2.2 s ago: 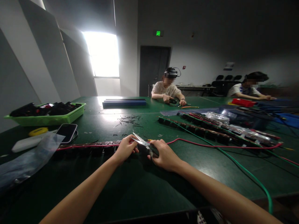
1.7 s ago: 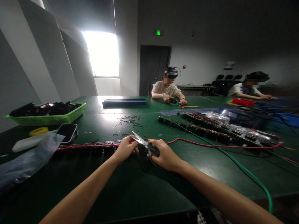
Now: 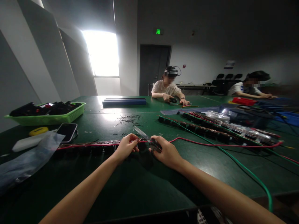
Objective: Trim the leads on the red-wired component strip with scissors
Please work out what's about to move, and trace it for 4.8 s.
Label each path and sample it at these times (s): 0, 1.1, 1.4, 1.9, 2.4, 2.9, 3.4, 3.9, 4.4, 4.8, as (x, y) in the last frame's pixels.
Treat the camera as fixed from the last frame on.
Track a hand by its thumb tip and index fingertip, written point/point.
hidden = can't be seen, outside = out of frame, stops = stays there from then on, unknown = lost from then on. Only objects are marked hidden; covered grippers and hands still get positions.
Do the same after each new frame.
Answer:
right hand: (152, 149)/(150, 138) (149, 154)/(148, 141) (150, 154)/(148, 141) (149, 154)/(148, 141) (149, 154)/(147, 141) (149, 154)/(147, 141) (152, 146)/(152, 136) (151, 151)/(149, 139) (150, 154)/(148, 140) (150, 154)/(148, 141)

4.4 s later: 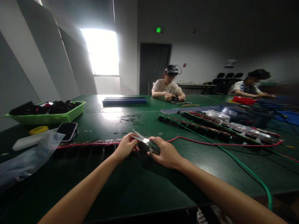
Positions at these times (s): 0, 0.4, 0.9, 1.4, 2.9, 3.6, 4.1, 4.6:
black-handled scissors: (147, 142) (147, 142) (147, 142) (147, 143) (153, 134) (147, 143) stops
right hand: (150, 153)/(148, 139) (150, 153)/(149, 140) (150, 153)/(148, 140) (149, 153)/(148, 140) (152, 144)/(153, 134) (152, 153)/(148, 140) stops

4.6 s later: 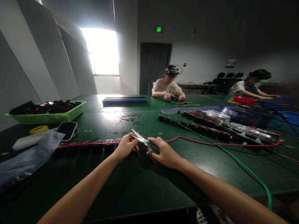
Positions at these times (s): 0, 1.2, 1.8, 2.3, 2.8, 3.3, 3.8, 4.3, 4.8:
black-handled scissors: (147, 142) (147, 142) (147, 142) (150, 137) (147, 142) (147, 142) (147, 142) (147, 142) (151, 137)
right hand: (151, 152)/(147, 139) (151, 152)/(147, 139) (151, 151)/(147, 139) (153, 147)/(152, 136) (151, 153)/(148, 140) (150, 152)/(148, 140) (150, 152)/(148, 140) (150, 152)/(148, 139) (152, 145)/(151, 136)

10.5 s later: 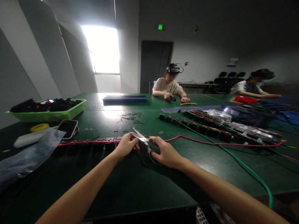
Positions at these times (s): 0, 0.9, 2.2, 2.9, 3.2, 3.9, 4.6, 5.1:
black-handled scissors: (147, 141) (151, 137) (147, 141) (146, 141) (146, 141) (149, 139) (148, 140) (146, 141)
right hand: (152, 152)/(148, 140) (155, 146)/(152, 137) (150, 154)/(149, 140) (152, 154)/(148, 140) (152, 153)/(148, 140) (154, 150)/(149, 140) (150, 152)/(151, 138) (149, 155)/(148, 140)

